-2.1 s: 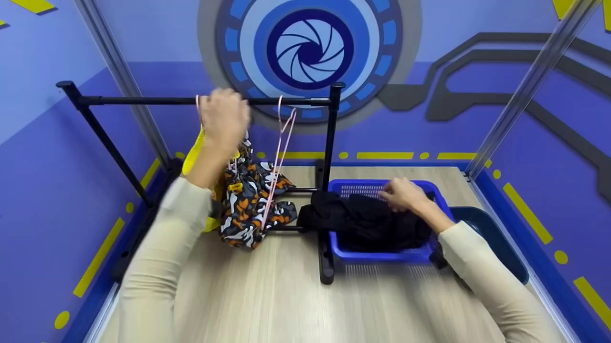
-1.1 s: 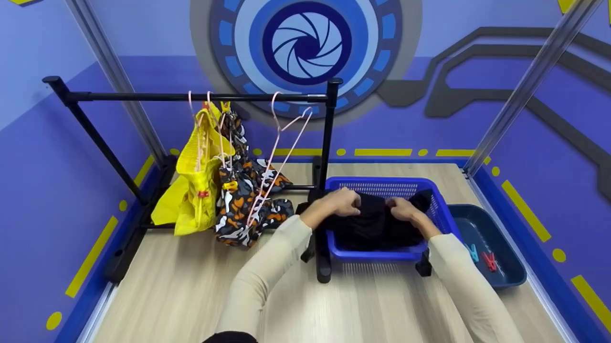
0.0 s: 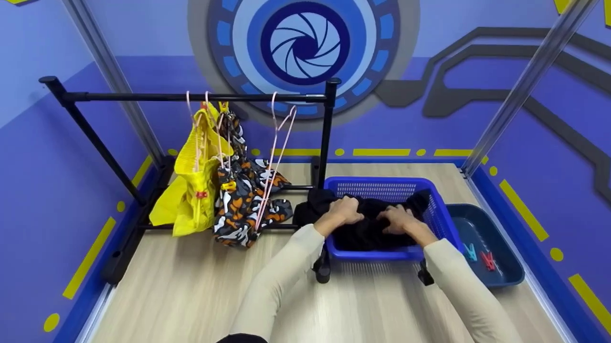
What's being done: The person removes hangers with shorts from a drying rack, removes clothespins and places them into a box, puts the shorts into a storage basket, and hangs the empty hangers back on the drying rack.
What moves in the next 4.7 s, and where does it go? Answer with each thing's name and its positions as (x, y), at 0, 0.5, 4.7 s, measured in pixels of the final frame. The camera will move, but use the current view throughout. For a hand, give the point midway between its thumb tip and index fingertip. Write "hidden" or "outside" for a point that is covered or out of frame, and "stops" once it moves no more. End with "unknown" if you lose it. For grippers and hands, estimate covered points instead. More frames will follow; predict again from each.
left hand: (360, 216) (349, 206) (357, 224)
right hand: (384, 227) (401, 217) (399, 217)

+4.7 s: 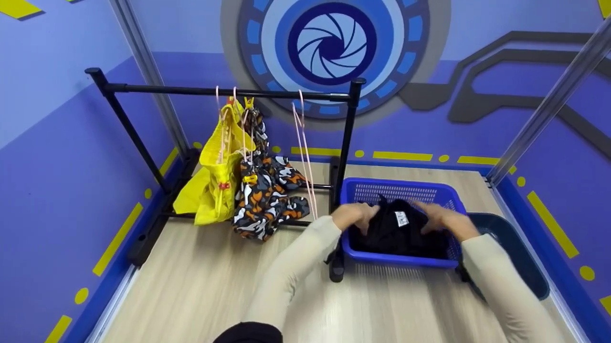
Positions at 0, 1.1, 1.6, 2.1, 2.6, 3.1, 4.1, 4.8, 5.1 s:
orange camouflage shorts: (265, 191) (265, 191) (265, 191) (265, 191) (265, 191) (265, 191) (263, 197) (269, 202) (269, 216)
pink hanger: (243, 131) (243, 131) (243, 131) (243, 131) (243, 131) (243, 131) (243, 131) (257, 126) (262, 125)
yellow clothespin: (249, 179) (249, 179) (249, 179) (249, 179) (249, 179) (249, 179) (249, 179) (261, 172) (260, 172)
yellow clothespin: (249, 103) (249, 103) (249, 103) (249, 103) (249, 103) (249, 103) (249, 103) (254, 104) (268, 107)
right hand: (417, 221) (412, 229) (411, 229) (419, 230) (417, 229) (356, 178) (247, 171) (257, 162) (257, 163)

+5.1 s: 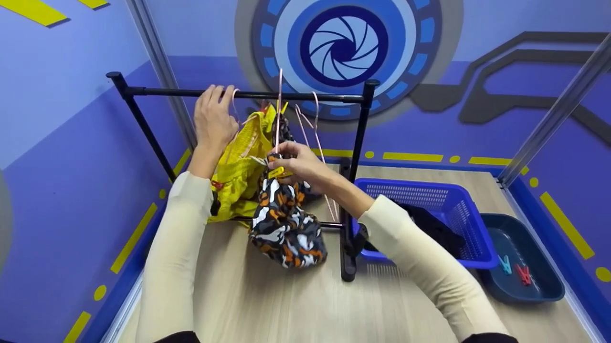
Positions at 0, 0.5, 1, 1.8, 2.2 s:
orange camouflage shorts: (285, 215) (293, 236) (358, 233) (403, 213) (433, 205)
pink hanger: (278, 126) (301, 124) (346, 122) (440, 119) (463, 105)
yellow clothespin: (277, 172) (312, 174) (398, 173) (514, 146) (553, 120)
yellow clothespin: (283, 109) (287, 110) (301, 109) (347, 114) (369, 110)
left hand: (233, 104) (243, 108) (296, 128) (338, 141) (361, 139)
right hand: (274, 164) (305, 167) (378, 166) (493, 139) (541, 150)

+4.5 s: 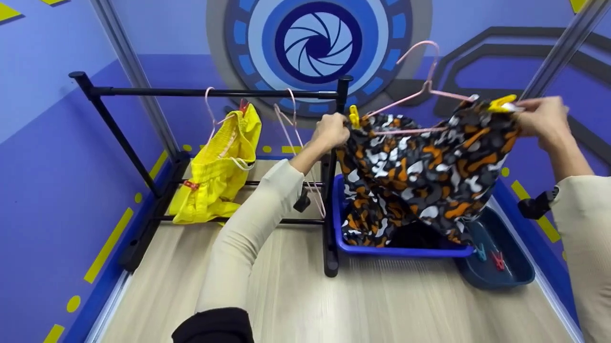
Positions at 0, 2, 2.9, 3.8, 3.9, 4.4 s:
orange camouflage shorts: (422, 175) (395, 219) (399, 219) stops
pink hanger: (423, 101) (383, 186) stops
yellow clothespin: (502, 104) (427, 199) (424, 189) (425, 184) (425, 183) (441, 166)
yellow clothespin: (354, 116) (331, 188) stops
left hand: (347, 134) (322, 196) (320, 202) stops
right hand: (501, 121) (437, 214) (424, 189) (423, 183) (423, 182) (439, 165)

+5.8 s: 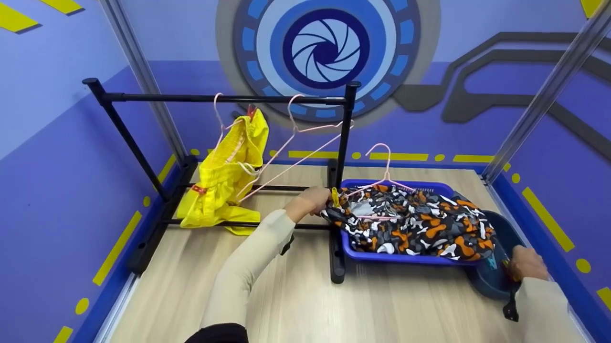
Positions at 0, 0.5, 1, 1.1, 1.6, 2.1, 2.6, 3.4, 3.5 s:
yellow clothespin: (335, 196) (335, 196) (335, 196) (335, 196) (335, 196) (337, 198) (337, 197) (347, 179) (348, 178)

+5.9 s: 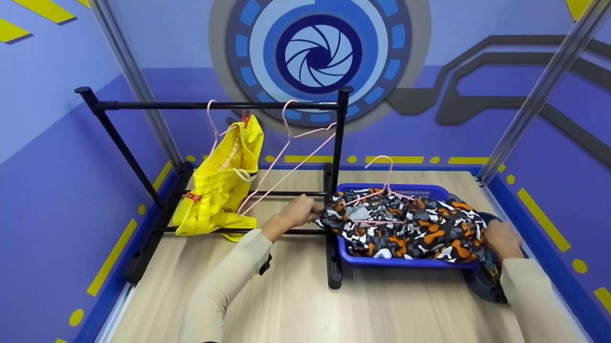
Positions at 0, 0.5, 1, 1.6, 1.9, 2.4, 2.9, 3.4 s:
pink hanger: (385, 199) (385, 199) (385, 199) (382, 183) (380, 177) (377, 169) (377, 166) (381, 155)
left hand: (320, 221) (320, 220) (339, 213) (334, 209) (332, 206) (331, 204) (334, 201) (340, 190)
right hand: (493, 236) (437, 188) (413, 209) (441, 193) (454, 191) unknown

